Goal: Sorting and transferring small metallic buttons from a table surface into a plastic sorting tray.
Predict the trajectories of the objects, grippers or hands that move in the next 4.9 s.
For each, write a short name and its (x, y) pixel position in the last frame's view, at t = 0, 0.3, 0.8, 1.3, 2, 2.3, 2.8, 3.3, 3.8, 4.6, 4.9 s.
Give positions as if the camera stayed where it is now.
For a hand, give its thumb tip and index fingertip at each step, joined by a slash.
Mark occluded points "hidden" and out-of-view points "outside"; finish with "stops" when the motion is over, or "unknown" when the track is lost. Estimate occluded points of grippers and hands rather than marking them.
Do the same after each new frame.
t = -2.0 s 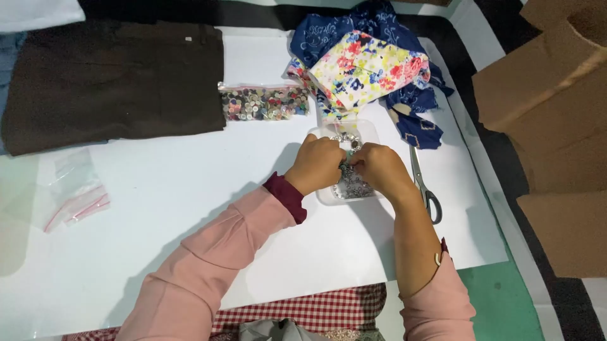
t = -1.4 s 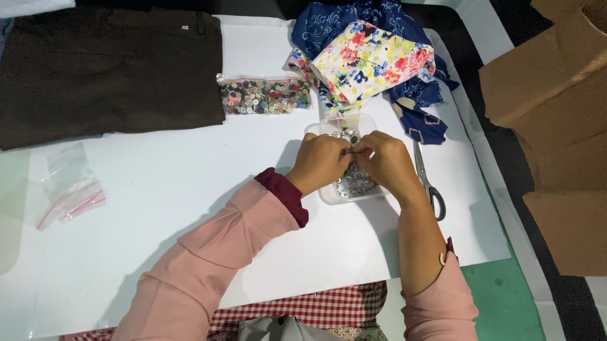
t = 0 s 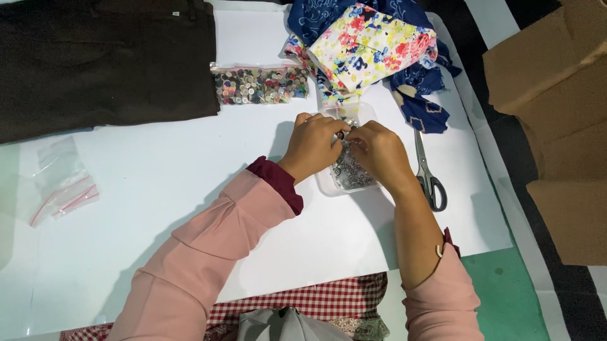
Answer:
round metal button: hidden hidden hidden hidden (319, 126) (276, 151) (242, 149) (241, 155) stops
round metal button: hidden hidden (352, 131) (353, 129) (353, 128) (358, 120) (261, 140) (251, 149) (251, 153) stops
left hand: (338, 141)/(345, 130) (334, 138)/(345, 126) (340, 143)/(346, 130) (344, 131)/(347, 128) (312, 130)/(318, 124) (271, 155)/(275, 150) (236, 153)/(239, 148) (232, 155)/(238, 152) (232, 155)/(239, 151) (278, 175)/(286, 174) (332, 164)/(334, 159)
right hand: (353, 147)/(349, 137) (341, 151)/(338, 144) (356, 131)/(355, 129) (358, 129)/(356, 126) (354, 133)/(357, 129) (362, 118)/(361, 109) (256, 151)/(256, 135) (251, 151)/(248, 144) (250, 153)/(245, 149) (345, 133)/(339, 124) (349, 141)/(343, 134)

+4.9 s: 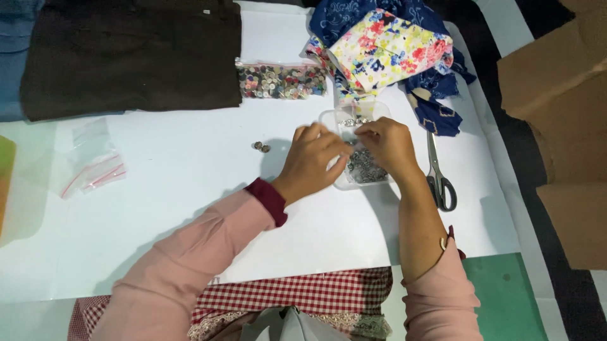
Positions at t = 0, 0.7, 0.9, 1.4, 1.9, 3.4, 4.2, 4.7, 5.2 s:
round metal button: hidden hidden hidden hidden hidden (299, 139) (261, 150) stops
round metal button: hidden hidden hidden (363, 122) (363, 122) (360, 115) (267, 146) stops
left hand: (347, 156)/(349, 152) (346, 144)/(346, 150) (346, 144)/(345, 150) (344, 145)/(344, 150) (344, 145)/(344, 150) (298, 139)/(299, 136) (256, 155)/(258, 144) (256, 157)/(256, 132) (264, 157)/(269, 142)
right hand: (363, 138)/(357, 131) (364, 144)/(359, 135) (367, 141)/(362, 134) (372, 133)/(369, 124) (371, 129)/(366, 121) (364, 116)/(365, 108) (271, 144)/(268, 142) (270, 149)/(270, 144) (318, 134)/(312, 122)

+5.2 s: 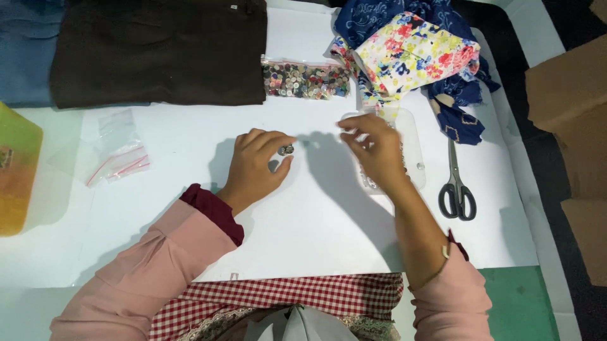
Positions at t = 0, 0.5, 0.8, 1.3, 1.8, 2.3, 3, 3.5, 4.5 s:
round metal button: hidden hidden hidden hidden (390, 126) (388, 120) (340, 131) (288, 153) hidden
round metal button: hidden hidden hidden hidden (394, 125) (392, 119) (345, 134) (302, 155) (298, 154)
left hand: (288, 157)/(295, 142) (377, 160)/(380, 162) (373, 156)/(374, 163) (374, 151)/(373, 152) (390, 128)/(394, 125) (389, 122)/(392, 114) (336, 135)/(347, 125) (283, 152)/(287, 150) (286, 151)/(291, 136)
right hand: (343, 136)/(339, 124) (388, 163)/(382, 156) (387, 165)/(382, 159) (390, 154)/(386, 148) (399, 129)/(400, 123) (394, 127)/(399, 116) (349, 138)/(351, 129) (307, 155)/(307, 152) (307, 160)/(300, 153)

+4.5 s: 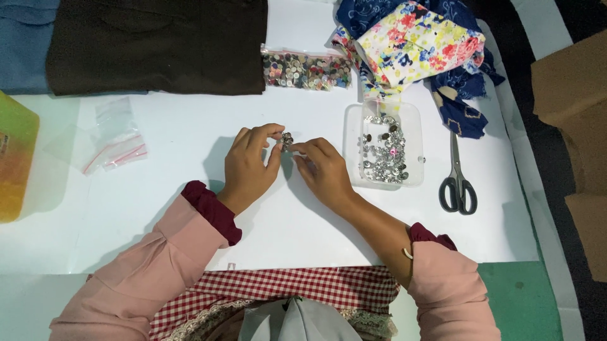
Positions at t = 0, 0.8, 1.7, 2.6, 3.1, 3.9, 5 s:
round metal button: hidden hidden hidden (302, 152) (283, 156) (286, 158) (285, 162)
dark metal button: hidden hidden hidden (415, 122) (295, 150) (294, 152) (295, 159)
left hand: (277, 146)/(281, 131) (381, 174)/(388, 171) (393, 159)/(393, 159) (299, 154)/(297, 152) (279, 158)/(278, 155) (280, 162)/(282, 159) (379, 177)/(380, 172)
right hand: (298, 156)/(291, 148) (418, 166)/(414, 159) (409, 161)/(410, 159) (411, 126)/(419, 115) (312, 151)/(311, 147) (299, 155)/(297, 147) (414, 178)/(410, 176)

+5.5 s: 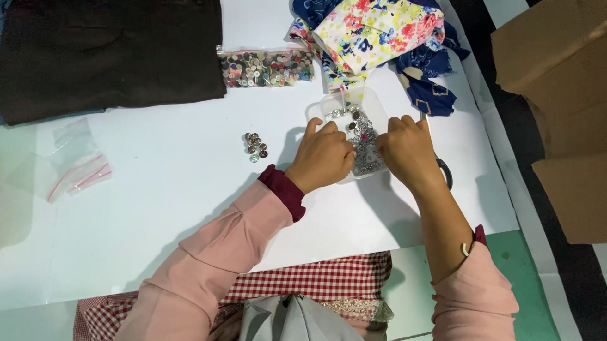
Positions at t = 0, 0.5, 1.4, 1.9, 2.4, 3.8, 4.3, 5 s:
round metal button: hidden hidden hidden (352, 113) (272, 127) (258, 160) hidden hidden
round metal button: hidden hidden hidden (313, 131) (246, 140) (250, 143) hidden hidden
left hand: (350, 153)/(344, 158) (357, 146)/(360, 132) (346, 130)/(352, 123) (309, 135)/(315, 127) (239, 145)/(244, 140) (245, 154)/(249, 142) (337, 112)/(340, 113) (338, 102)/(342, 116)
right hand: (386, 148)/(382, 149) (361, 139)/(361, 136) (359, 154)/(359, 146) (358, 114)/(356, 106) (276, 131)/(274, 119) (308, 116)/(303, 109) (361, 102)/(360, 100) (360, 112)/(359, 107)

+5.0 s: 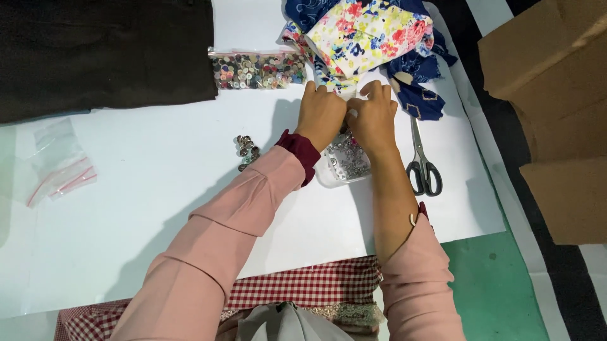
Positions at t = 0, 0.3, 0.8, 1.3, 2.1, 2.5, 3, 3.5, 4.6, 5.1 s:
round metal button: hidden hidden (334, 93) (281, 121) (240, 162) (241, 160) (246, 161) (251, 162) hidden hidden
round metal button: hidden hidden (342, 91) (287, 125) (250, 159) (250, 160) (254, 161) (258, 163) hidden hidden
left hand: (329, 105)/(332, 120) (329, 106)/(331, 119) (330, 93)/(333, 91) (281, 120)/(283, 113) (231, 167)/(236, 162) (236, 166)/(237, 157) (249, 157)/(256, 147) (340, 151)/(343, 145) (329, 139)/(331, 142) (331, 133)/(333, 136)
right hand: (350, 116)/(350, 111) (354, 108)/(357, 108) (345, 94)/(349, 87) (278, 127)/(280, 116) (259, 159)/(253, 158) (258, 158)/(253, 153) (277, 140)/(268, 132) (366, 129)/(355, 121) (357, 121)/(352, 118) (345, 126)/(345, 124)

